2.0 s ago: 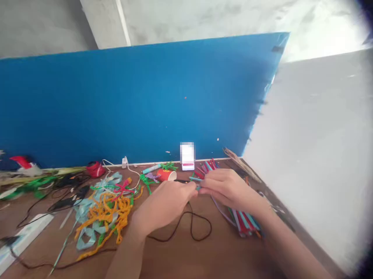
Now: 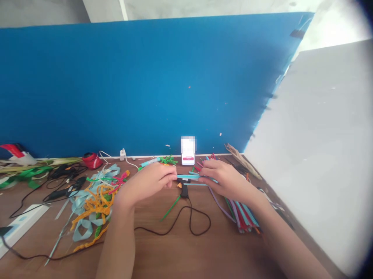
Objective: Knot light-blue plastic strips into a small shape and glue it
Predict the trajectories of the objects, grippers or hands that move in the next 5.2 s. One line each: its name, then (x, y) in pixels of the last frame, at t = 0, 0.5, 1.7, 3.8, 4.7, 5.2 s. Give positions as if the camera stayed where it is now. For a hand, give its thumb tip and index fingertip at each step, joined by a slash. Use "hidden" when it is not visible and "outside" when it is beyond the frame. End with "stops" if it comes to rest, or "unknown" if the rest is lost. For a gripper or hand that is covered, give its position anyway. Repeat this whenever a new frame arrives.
light-blue fuzzy strip: (185, 177) (184, 172) (188, 157) hidden (187, 154) (193, 159)
light-blue fuzzy strip: (195, 177) (199, 173) (197, 163) (225, 154) (200, 161) (203, 160)
left hand: (175, 175)/(171, 186) (177, 176)/(171, 180) (198, 165)/(200, 166) unknown
right hand: (200, 177)/(204, 181) (205, 170)/(202, 173) (203, 169)/(204, 172) (219, 154)/(215, 162) (197, 165)/(198, 175) (200, 161)/(200, 171)

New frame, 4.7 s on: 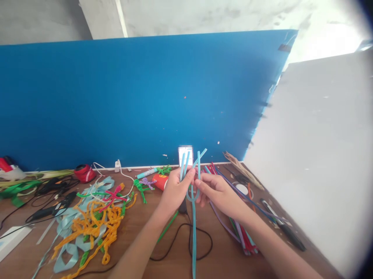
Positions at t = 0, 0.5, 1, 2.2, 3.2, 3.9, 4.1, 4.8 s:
light-blue fuzzy strip: (184, 167) (189, 173) (200, 180) (213, 208) (220, 215) (214, 202) (213, 199) (206, 187)
light-blue fuzzy strip: (198, 174) (200, 174) (205, 177) (224, 177) (223, 176) (222, 176) (223, 176) (223, 170)
left hand: (196, 169)/(197, 178) (198, 170)/(203, 181) (201, 182)/(209, 181) (210, 201)/(220, 201) (222, 213)/(215, 220) (213, 203)/(206, 214) (219, 200)/(215, 213) (210, 191)/(213, 199)
right hand: (194, 180)/(196, 191) (197, 175)/(198, 186) (201, 174)/(207, 188) (226, 166)/(228, 164) (223, 165)/(224, 165) (223, 163)/(224, 168) (225, 163)/(225, 169) (226, 161)/(225, 167)

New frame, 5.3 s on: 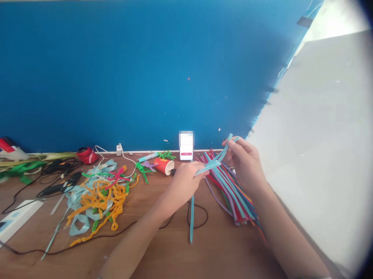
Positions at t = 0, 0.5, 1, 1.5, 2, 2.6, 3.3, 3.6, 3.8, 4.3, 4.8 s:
light-blue fuzzy strip: (206, 168) (207, 173) (203, 168) (202, 166) (210, 175) (209, 172) (199, 183) (196, 189) (200, 185) (201, 169) (202, 168)
light-blue fuzzy strip: (224, 152) (213, 157) (212, 159) (211, 162) (213, 163) (212, 162) (216, 161) (220, 167) (217, 163) (212, 155) (210, 154)
left hand: (209, 169)/(209, 178) (208, 176)/(211, 173) (209, 164)/(211, 174) (211, 163)/(210, 175) (218, 175)/(213, 181) (208, 175)/(211, 183) (215, 170)/(215, 195) (219, 176)/(206, 193) (218, 174)/(215, 198) (206, 168)/(208, 186) (204, 168)/(207, 178)
right hand: (228, 142)/(225, 147) (215, 150)/(220, 161) (217, 148)/(210, 155) (216, 147)/(210, 153) (214, 150)/(213, 156) (213, 151)/(214, 160) (214, 159)/(210, 166) (218, 169)/(214, 175) (213, 164)/(213, 172) (209, 158)/(208, 164) (206, 157)/(207, 163)

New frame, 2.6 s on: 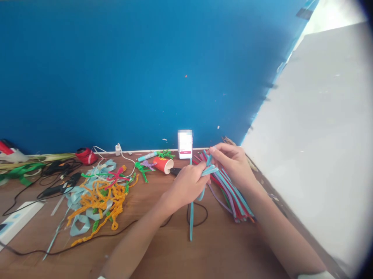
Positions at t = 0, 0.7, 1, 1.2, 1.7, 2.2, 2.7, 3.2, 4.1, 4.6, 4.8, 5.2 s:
light-blue fuzzy strip: (207, 170) (197, 182) (193, 188) (198, 184) (199, 167) (200, 166) (201, 166) (200, 165) (201, 167) stops
light-blue fuzzy strip: (209, 160) (213, 159) (217, 166) (214, 162) (209, 153) (207, 153) (209, 154) (209, 153) (210, 152) (212, 152) (213, 151) (218, 151)
left hand: (206, 174)/(209, 181) (213, 168)/(213, 194) (216, 175)/(203, 192) (216, 172)/(213, 197) (204, 166)/(207, 184) (202, 166)/(205, 176) (202, 168)/(205, 175) (203, 165)/(206, 174) (204, 167)/(206, 178) (203, 171)/(205, 182) (204, 170)/(205, 182) (210, 167)/(205, 183)
right hand: (211, 149)/(211, 159) (211, 158)/(208, 165) (215, 168)/(211, 173) (210, 162)/(210, 171) (206, 157)/(206, 163) (204, 155)/(205, 161) (201, 157)/(203, 160) (202, 157)/(204, 161) (203, 156)/(208, 162) (211, 149)/(216, 159) (212, 147)/(219, 159) (221, 144)/(223, 152)

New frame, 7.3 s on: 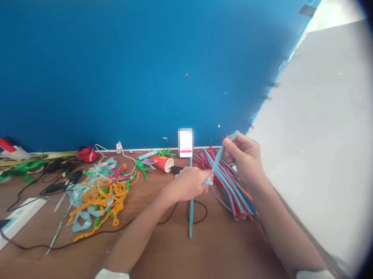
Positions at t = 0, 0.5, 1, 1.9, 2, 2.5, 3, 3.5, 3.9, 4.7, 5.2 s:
light-blue fuzzy strip: (207, 181) (210, 187) (210, 184) (203, 171) (203, 171) (204, 175) (205, 181) (206, 188) (205, 187) (205, 182) (199, 175)
light-blue fuzzy strip: (221, 151) (224, 152) (224, 149) (228, 145) (227, 145) (236, 139) (236, 142) (234, 151) (237, 153) (229, 155) (233, 152)
left hand: (204, 183)/(205, 189) (210, 186)/(207, 193) (216, 178)/(207, 191) (201, 173)/(205, 177) (201, 173)/(206, 177) unknown
right hand: (225, 140)/(227, 147) (227, 138)/(227, 148) (223, 141)/(225, 149) (232, 136)/(231, 145) (229, 138)/(228, 146) (234, 137)/(230, 145) (231, 140)/(229, 148) (228, 154)/(225, 164) (233, 156)/(229, 164) (224, 156)/(224, 163) (230, 149)/(226, 157)

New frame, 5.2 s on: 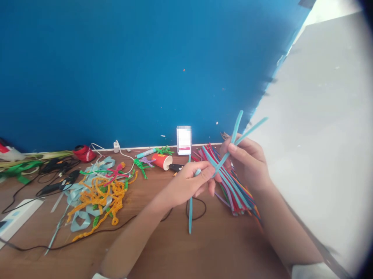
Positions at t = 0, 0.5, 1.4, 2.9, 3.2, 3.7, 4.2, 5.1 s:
light-blue fuzzy strip: (198, 172) (197, 170) (197, 169) (190, 151) (197, 153) (191, 142) (193, 144) (192, 146)
light-blue fuzzy strip: (231, 149) (229, 147) (221, 148) (216, 146) (215, 144) (207, 146) (211, 142) (206, 152)
left hand: (218, 167)/(219, 183) (220, 171)/(215, 179) (216, 167)/(212, 180) (189, 157)/(194, 161) (193, 154)/(194, 160) (190, 148)/(192, 157) (193, 153)/(193, 157) (190, 148)/(195, 150)
right hand: (228, 145)/(224, 153) (225, 146)/(223, 153) (220, 146)/(217, 156) (213, 144)/(210, 157) (211, 144)/(215, 161) (206, 147)/(211, 159) (210, 142)/(212, 154) (202, 153)/(207, 165)

